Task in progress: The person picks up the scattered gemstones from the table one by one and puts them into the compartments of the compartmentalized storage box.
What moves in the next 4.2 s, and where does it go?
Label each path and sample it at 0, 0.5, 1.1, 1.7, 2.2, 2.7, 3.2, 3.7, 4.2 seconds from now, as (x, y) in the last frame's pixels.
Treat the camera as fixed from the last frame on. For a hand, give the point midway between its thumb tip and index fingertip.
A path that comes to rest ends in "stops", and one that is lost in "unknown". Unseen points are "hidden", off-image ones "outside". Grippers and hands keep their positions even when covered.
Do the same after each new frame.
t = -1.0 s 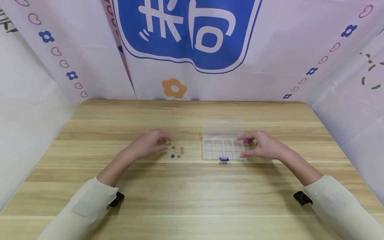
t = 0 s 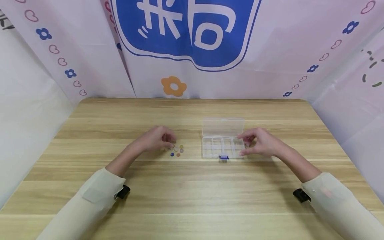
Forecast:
left hand: (170, 144) (169, 147) (168, 149) (166, 150) (169, 146) (176, 143) (183, 142) (187, 143) (193, 141)

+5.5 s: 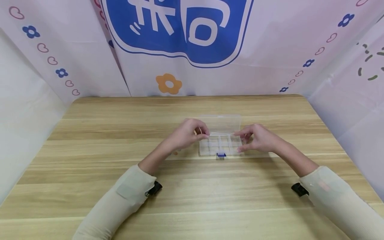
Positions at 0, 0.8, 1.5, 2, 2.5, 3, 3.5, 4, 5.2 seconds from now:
left hand: (203, 137) (212, 137) (216, 136) (220, 136) (223, 137) (226, 137) stops

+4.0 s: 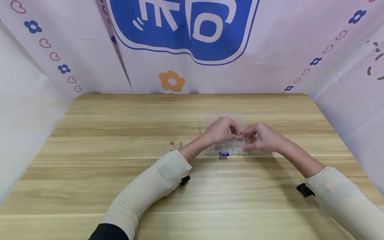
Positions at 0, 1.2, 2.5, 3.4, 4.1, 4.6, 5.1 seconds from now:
left hand: (232, 137) (232, 137) (218, 135) (192, 139) (182, 141) (179, 143) (178, 143)

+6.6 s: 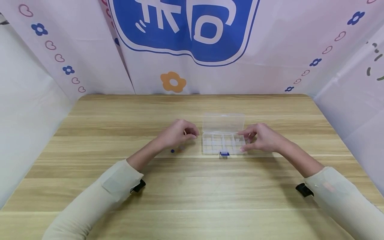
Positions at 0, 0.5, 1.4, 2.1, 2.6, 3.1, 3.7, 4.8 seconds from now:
yellow gemstone: (197, 137) (199, 137) (207, 137) (217, 139) (223, 139) (227, 139) (234, 141) (239, 143)
left hand: (192, 137) (194, 137) (202, 137) (212, 139) (218, 139) (222, 139) (229, 141) (234, 144)

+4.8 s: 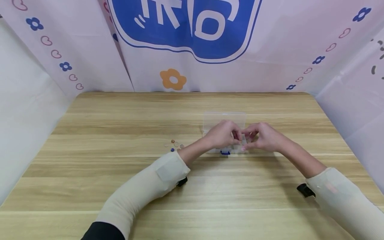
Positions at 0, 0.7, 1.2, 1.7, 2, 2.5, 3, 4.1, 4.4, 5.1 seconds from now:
left hand: (235, 143) (235, 144) (235, 144) (233, 140) (225, 137) (207, 136) (195, 136) (170, 140) stops

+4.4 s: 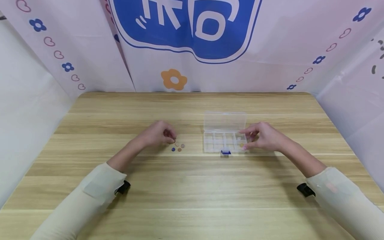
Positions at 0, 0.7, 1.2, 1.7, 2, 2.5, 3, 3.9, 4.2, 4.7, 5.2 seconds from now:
amber brown gemstone: (175, 141) (175, 140) (176, 139) (178, 136) (180, 135) (183, 134) (189, 132) (208, 129) (211, 130) (218, 131) (225, 135)
left hand: (169, 141) (169, 141) (170, 139) (172, 137) (175, 136) (178, 134) (183, 133) (203, 130) (206, 132) (212, 132) (219, 135)

